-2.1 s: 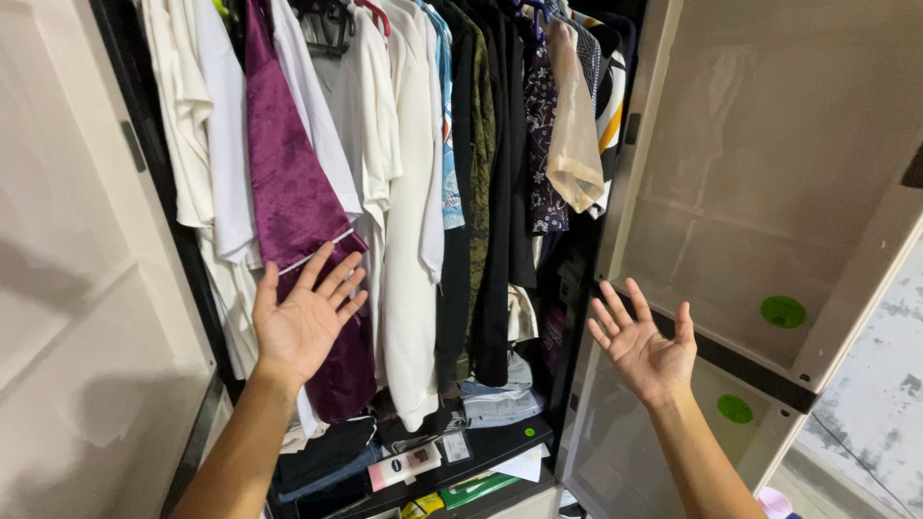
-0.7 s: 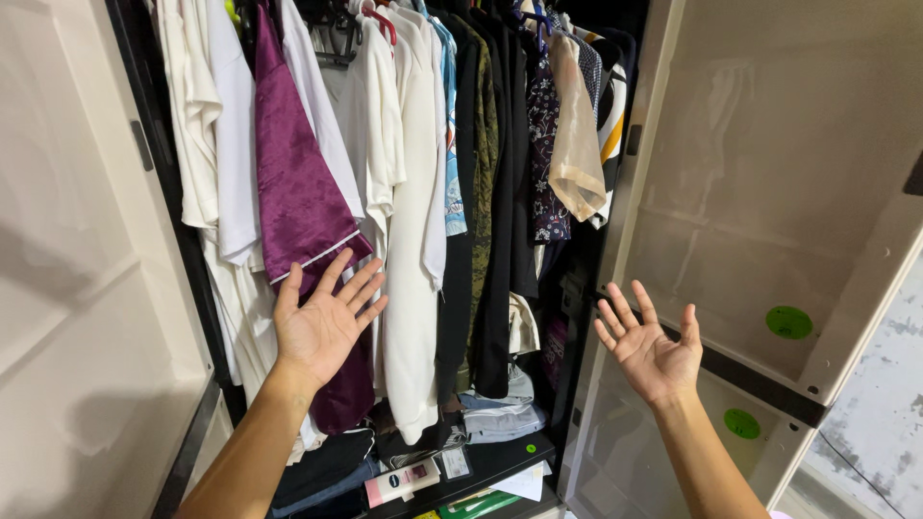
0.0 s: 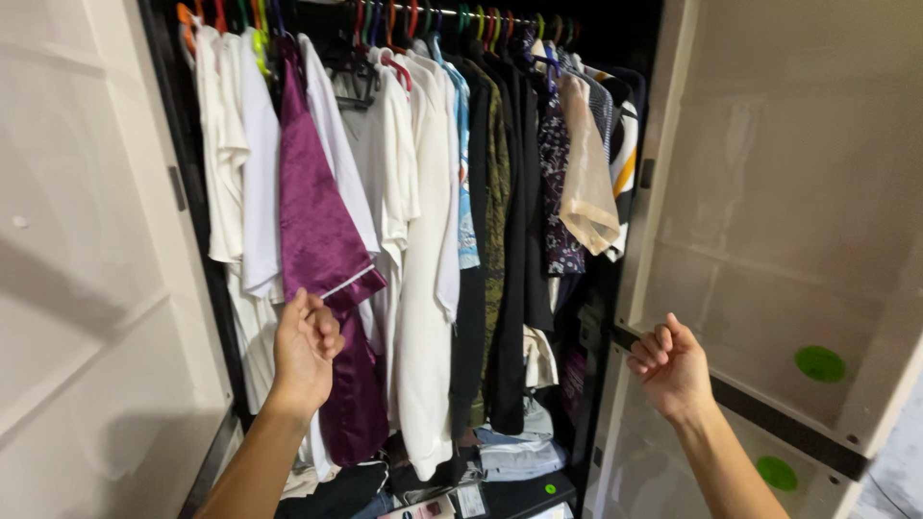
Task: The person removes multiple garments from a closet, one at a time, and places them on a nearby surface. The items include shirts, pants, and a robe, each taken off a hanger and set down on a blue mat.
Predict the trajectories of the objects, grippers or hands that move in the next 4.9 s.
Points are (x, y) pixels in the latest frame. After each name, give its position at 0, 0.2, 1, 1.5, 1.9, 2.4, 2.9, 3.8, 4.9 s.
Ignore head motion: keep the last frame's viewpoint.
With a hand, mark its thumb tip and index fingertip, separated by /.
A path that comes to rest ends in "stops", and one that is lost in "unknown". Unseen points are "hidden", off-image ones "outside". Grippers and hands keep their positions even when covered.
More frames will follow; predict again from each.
white tank top on orange hanger: hidden hidden (245, 218) (245, 218) (245, 218) (269, 236) (247, 229) (257, 241) (264, 256)
left hand: (299, 293)/(315, 308) (269, 262)/(291, 267) (260, 127)/(205, 92) (286, 147)/(263, 113) (308, 159)/(311, 152) (230, 83)/(203, 25) (182, 63)/(140, 8) (192, 2)/(205, 2) outside/(16, 12)
right hand: (671, 314)/(670, 346) (629, 289)/(607, 292) (380, 174)/(376, 176) (293, 146)/(269, 99) (283, 131)/(287, 110) (303, 159)/(298, 118) (317, 165)/(310, 124) (325, 170)/(315, 125) (267, 128)/(253, 82)

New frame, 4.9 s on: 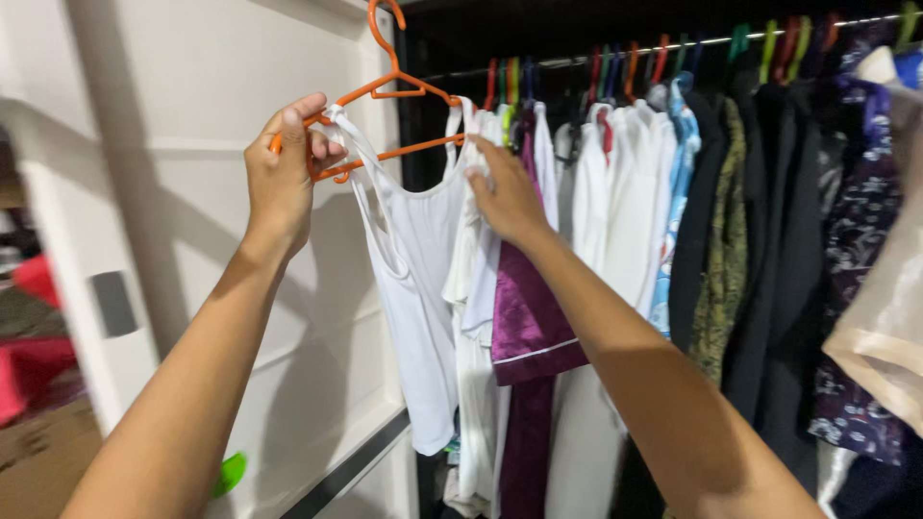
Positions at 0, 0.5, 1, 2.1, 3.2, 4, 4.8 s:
white tank top on orange hanger: (420, 281) (336, 463) outside outside outside outside outside
left hand: (290, 107)/(323, 103) outside/(102, 272) outside outside outside outside outside
right hand: (470, 173)/(472, 135) (374, 220)/(381, 217) outside outside outside outside outside

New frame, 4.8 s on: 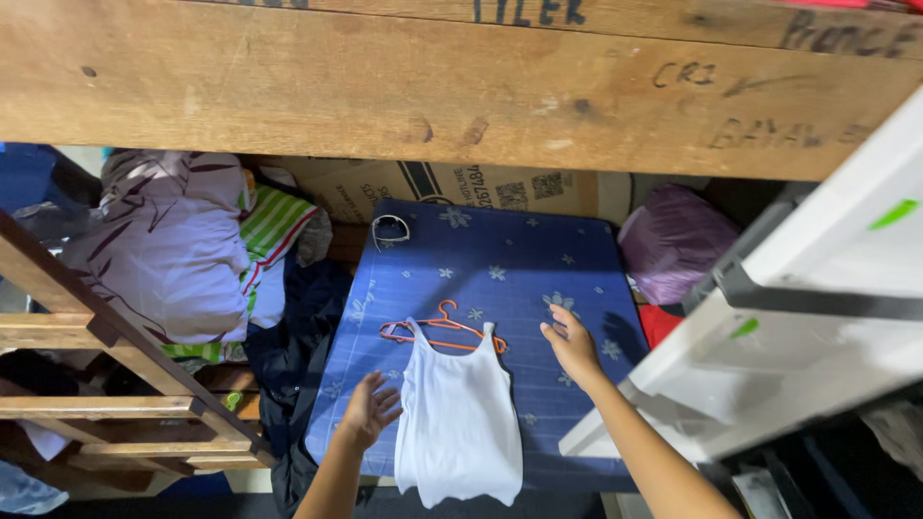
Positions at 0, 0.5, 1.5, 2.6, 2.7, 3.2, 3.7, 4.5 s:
left hand: (375, 375)/(383, 379) (466, 352)/(484, 351) outside unknown
right hand: (544, 327)/(553, 307) (661, 403)/(684, 367) unknown

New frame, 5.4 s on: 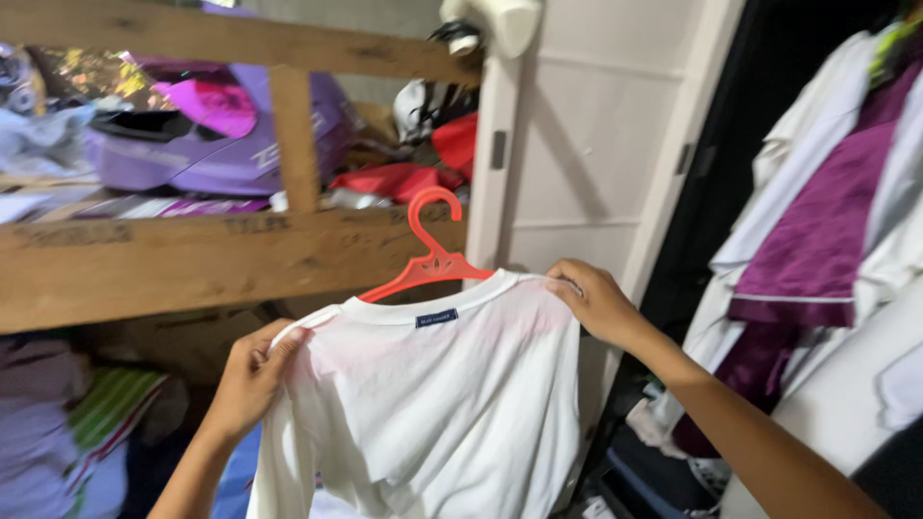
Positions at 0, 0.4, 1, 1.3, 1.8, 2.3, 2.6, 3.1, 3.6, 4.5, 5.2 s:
white T-shirt on red hanger: (430, 404) outside outside (317, 469) (314, 484) stops
white collared top on black hanger: (790, 137) (790, 137) (790, 137) (790, 137) (790, 137) (790, 137) (790, 137) (790, 137) (790, 137) (808, 174) (758, 184)
left hand: (301, 331)/(317, 340) (224, 478)/(240, 480) (229, 508)/(225, 515) (238, 428)/(213, 414) (247, 440)/(246, 429) (272, 386)/(284, 366) (331, 332)/(348, 311) (563, 219)/(569, 208) (779, 109)/(780, 91) (885, 53)/(864, 65) (760, 54)/(741, 67)
right hand: (547, 283)/(552, 285) (449, 434)/(450, 427) (416, 448)/(417, 450) (385, 396)/(392, 363) (399, 399)/(405, 371) (418, 381)/(422, 341) (461, 342)/(461, 298) (696, 201)/(700, 155) (867, 107)/(871, 57) (905, 101)/(921, 74) (907, 104)/outside

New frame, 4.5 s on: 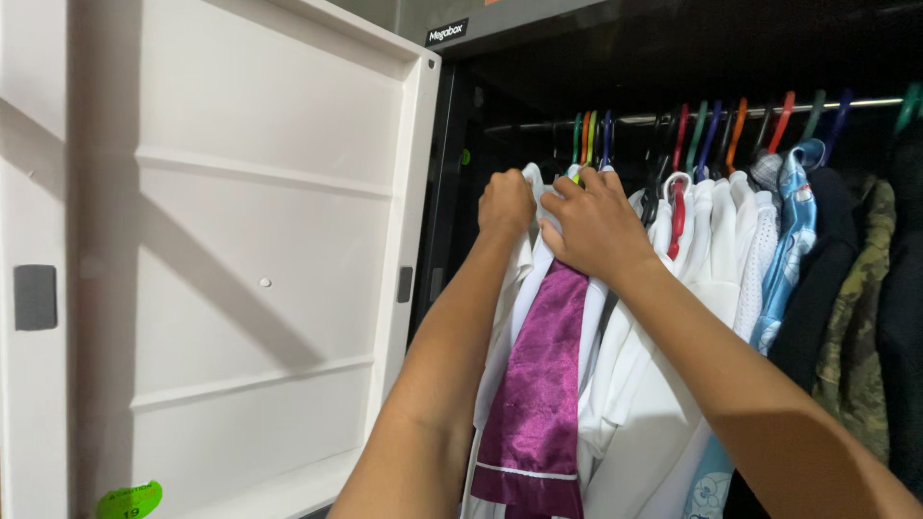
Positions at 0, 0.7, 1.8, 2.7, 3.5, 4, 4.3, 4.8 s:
white collared top on black hanger: (512, 288) (448, 318) outside outside outside stops
left hand: (530, 183)/(521, 191) (401, 184)/(393, 197) unknown
right hand: (543, 225)/(548, 201) (548, 226)/(550, 192) outside outside outside outside outside (456, 388)/(454, 370)

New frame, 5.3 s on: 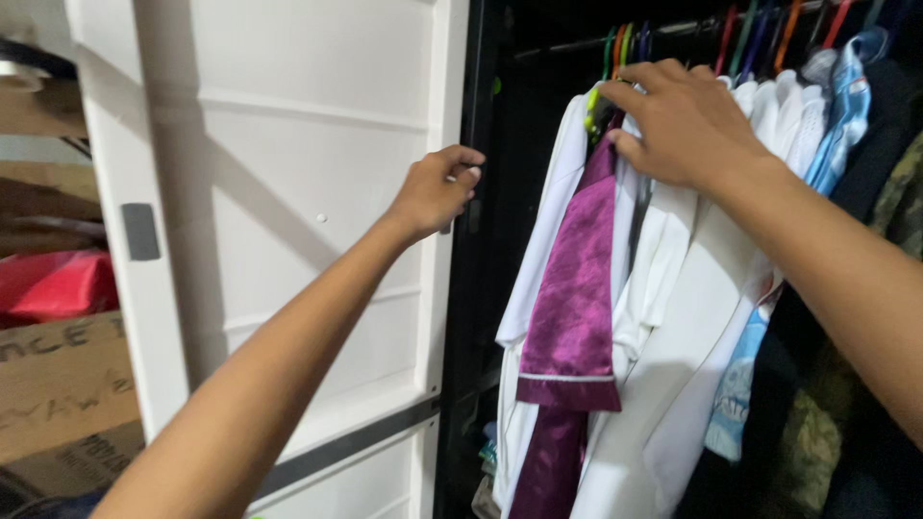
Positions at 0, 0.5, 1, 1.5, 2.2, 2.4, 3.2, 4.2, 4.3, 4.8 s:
white T-shirt on green hanger: (512, 418) (512, 418) (512, 418) (526, 274) (509, 243) (466, 280) outside outside outside outside
left hand: (474, 173)/(478, 163) (582, 111)/(597, 80) (555, 92)/(562, 79) (573, 101)/(561, 92) (496, 84)/(488, 107) (411, 146)/(415, 153) outside outside outside outside
right hand: (615, 135)/(606, 86) (669, 111)/(649, 99) (686, 114)/(653, 50) (683, 126)/(614, 88) (645, 129)/(609, 100) (595, 151)/(568, 115) (235, 500)/(242, 480) outside outside outside

